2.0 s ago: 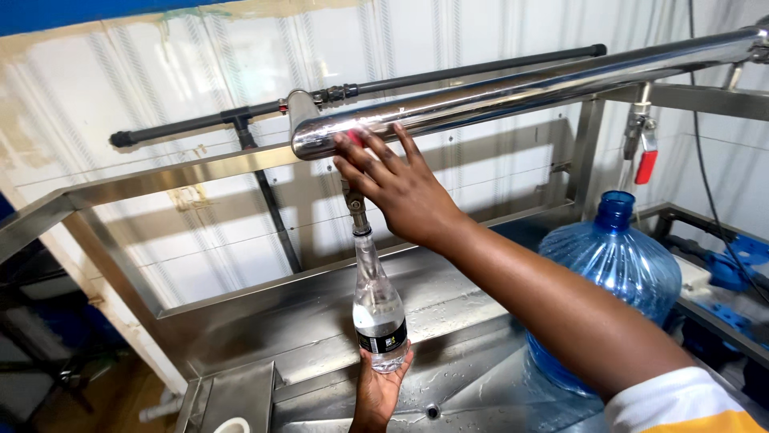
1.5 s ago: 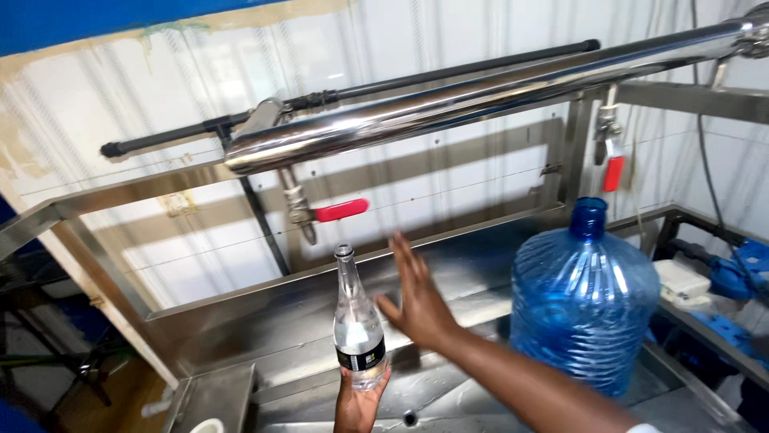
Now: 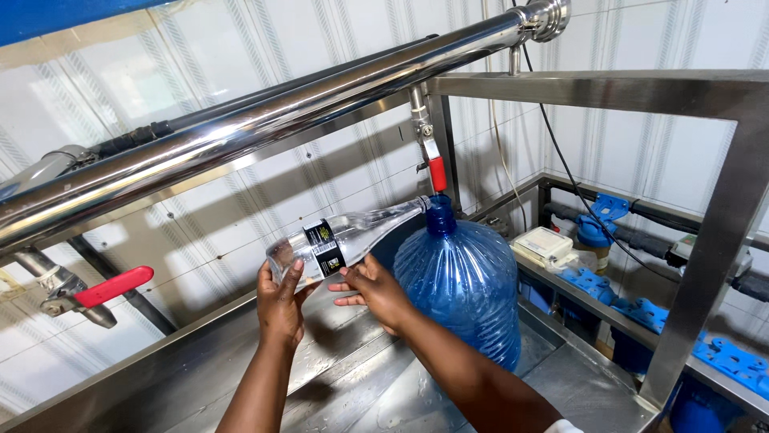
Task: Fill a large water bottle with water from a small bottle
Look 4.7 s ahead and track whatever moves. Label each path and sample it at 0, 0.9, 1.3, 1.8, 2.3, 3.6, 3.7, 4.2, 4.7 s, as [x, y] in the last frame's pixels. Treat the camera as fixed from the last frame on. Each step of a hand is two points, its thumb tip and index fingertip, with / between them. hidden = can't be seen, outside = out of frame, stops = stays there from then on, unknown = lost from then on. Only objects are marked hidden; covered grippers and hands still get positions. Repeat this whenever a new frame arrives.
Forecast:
small clear bottle with black label: [339, 241] [338, 231] [337, 227] [338, 222] [338, 218] [338, 210] stops
left hand: [302, 258]/[280, 252] [297, 239]/[276, 235] [301, 231]/[277, 226] [299, 222]/[273, 216] [299, 218]/[273, 212] [297, 208]/[265, 202] [299, 207]/[266, 201] stops
right hand: [341, 270]/[349, 253] [340, 300]/[362, 264] [337, 306]/[347, 273] [341, 315]/[344, 283] [341, 277]/[369, 234] [354, 258]/[386, 210] [354, 258]/[386, 210] [352, 259]/[387, 209] [359, 263]/[388, 215]

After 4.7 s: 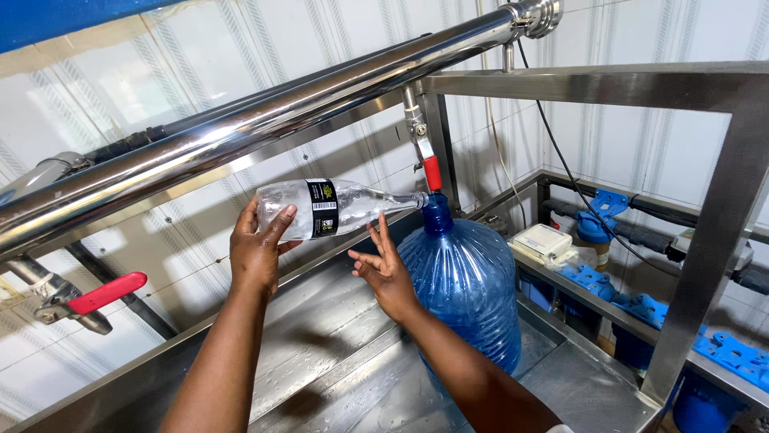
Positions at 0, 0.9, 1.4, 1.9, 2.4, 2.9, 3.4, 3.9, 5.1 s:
small clear bottle with black label: [335, 208] [334, 208] [335, 205] [334, 206] [334, 204] [336, 204] [335, 203] [336, 201] [313, 337]
left hand: [295, 205]/[260, 197] [295, 203]/[259, 197] [297, 200]/[259, 193] [294, 199]/[258, 193] [293, 198]/[260, 190] [296, 195]/[260, 186] [295, 195]/[259, 184] [296, 195]/[255, 184] [320, 402]/[293, 364]
right hand: [357, 264]/[385, 214] [351, 260]/[387, 209] [351, 261]/[386, 209] [351, 262]/[384, 210] [352, 263]/[384, 211] [352, 263]/[384, 213] [352, 265]/[385, 213] [353, 266]/[385, 213] [302, 349]/[330, 293]

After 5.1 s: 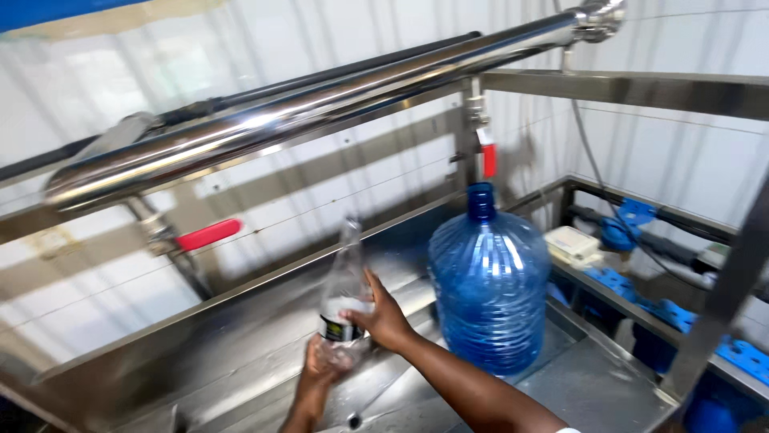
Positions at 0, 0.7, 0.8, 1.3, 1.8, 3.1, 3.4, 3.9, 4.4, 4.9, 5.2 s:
small clear bottle with black label: [346, 307] [299, 413] [305, 417] [318, 424] [318, 426] [325, 421] [322, 422] [304, 431] [311, 425] [315, 425] [317, 425]
red valve lever: [208, 235] [208, 235] [208, 235] [208, 235] [179, 210] [127, 197] [126, 197] [123, 199] [119, 201] [115, 203] [110, 208]
left hand: [347, 367]/[322, 331] [298, 414]/[296, 403] [306, 420]/[301, 400] [326, 418]/[315, 405] [325, 420]/[316, 404] [335, 417]/[319, 397] [332, 416]/[311, 394] [309, 396]/[302, 397] [323, 396]/[300, 391] [323, 400]/[303, 389] [324, 400]/[308, 379]
right hand: [340, 314]/[366, 267] outside/[307, 384] outside/[314, 388] [309, 381]/[311, 352] [170, 214]/[197, 224] [167, 228]/[181, 213] [167, 227]/[182, 216] [168, 228]/[183, 217] [168, 229]/[183, 219] [167, 229]/[182, 218] [171, 275]/[204, 206]

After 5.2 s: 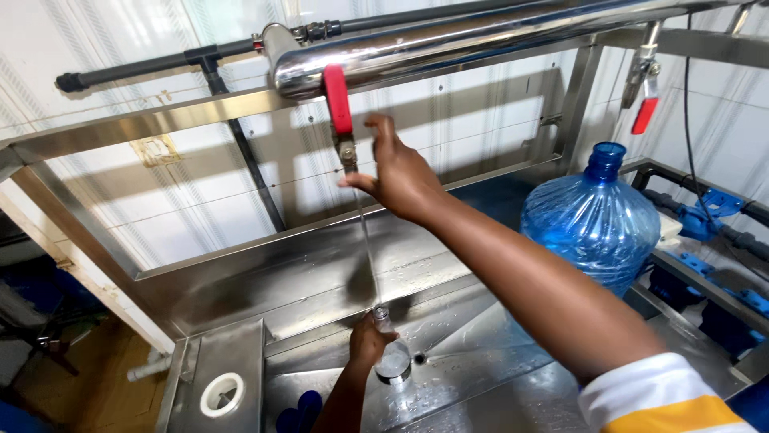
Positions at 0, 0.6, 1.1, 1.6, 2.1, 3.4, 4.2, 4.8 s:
red valve lever: [644, 115] [646, 113] [597, 90] [595, 85] [611, 113] [594, 83] [602, 107] [612, 116]
left hand: [399, 333]/[382, 313] [397, 342]/[379, 316] [392, 342]/[372, 322] [394, 340]/[373, 317] [394, 341]/[379, 326] [393, 341]/[378, 336] [394, 345]/[388, 338] [394, 343]/[388, 335]
right hand: [338, 183]/[369, 122] [637, 113]/[664, 102] [617, 79]/[606, 74] [611, 70]/[602, 67] [602, 103]/[616, 102] [608, 64]/[595, 68] [595, 99]/[609, 98] [599, 109]/[611, 109]

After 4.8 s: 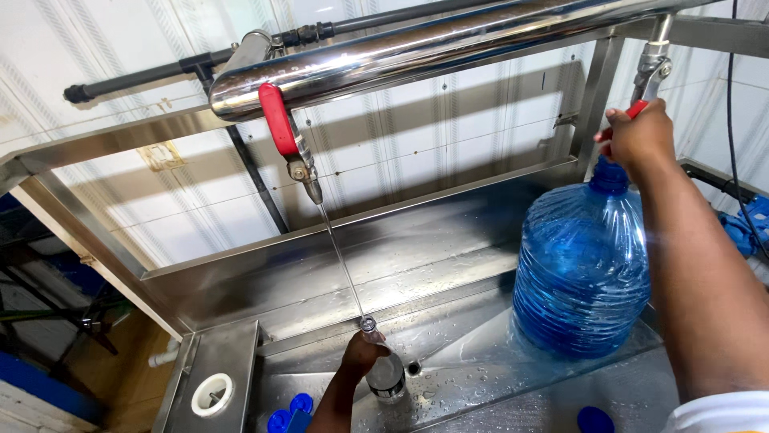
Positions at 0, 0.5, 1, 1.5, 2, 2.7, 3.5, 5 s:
red valve lever: [627, 118] [599, 84] [600, 81] [603, 91] [649, 116] [651, 130] stops
left hand: [390, 353]/[385, 344] [389, 357]/[384, 347] [391, 344]/[367, 347] [388, 348]/[368, 350] [386, 351]/[375, 337] [384, 355]/[374, 337] [389, 407]/[375, 362] [403, 393]/[383, 360]
right hand: [613, 109]/[628, 109] [618, 65]/[614, 55] [623, 55]/[599, 67] [617, 69]/[603, 72] [633, 136]/[657, 108] [566, 195]/[615, 180] [393, 414]/[405, 349] [377, 389]/[386, 351]

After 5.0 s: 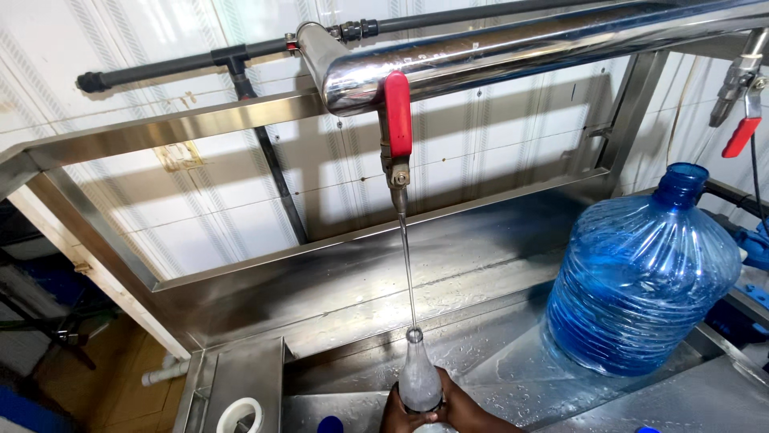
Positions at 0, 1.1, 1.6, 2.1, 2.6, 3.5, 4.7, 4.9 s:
small clear bottle with black label: [419, 379] [408, 313] [404, 301] [403, 285] [404, 287] [402, 289] [399, 296] [397, 297]
red valve lever: [398, 115] [398, 115] [398, 115] [398, 115] [398, 115] [398, 115] [383, 117] [382, 115]
left hand: [438, 414]/[410, 377] [426, 352]/[404, 325] [423, 338]/[398, 307] [421, 322]/[397, 292] [421, 319]/[400, 289] [367, 321]/[403, 302] [368, 328]/[404, 310] [369, 329]/[405, 310]
right hand: [416, 411]/[421, 368] [414, 368]/[415, 310] [413, 353]/[414, 291] [414, 332]/[413, 276] [407, 344]/[424, 272] [414, 323]/[449, 243] [450, 171]/[375, 125] [449, 165]/[371, 130]

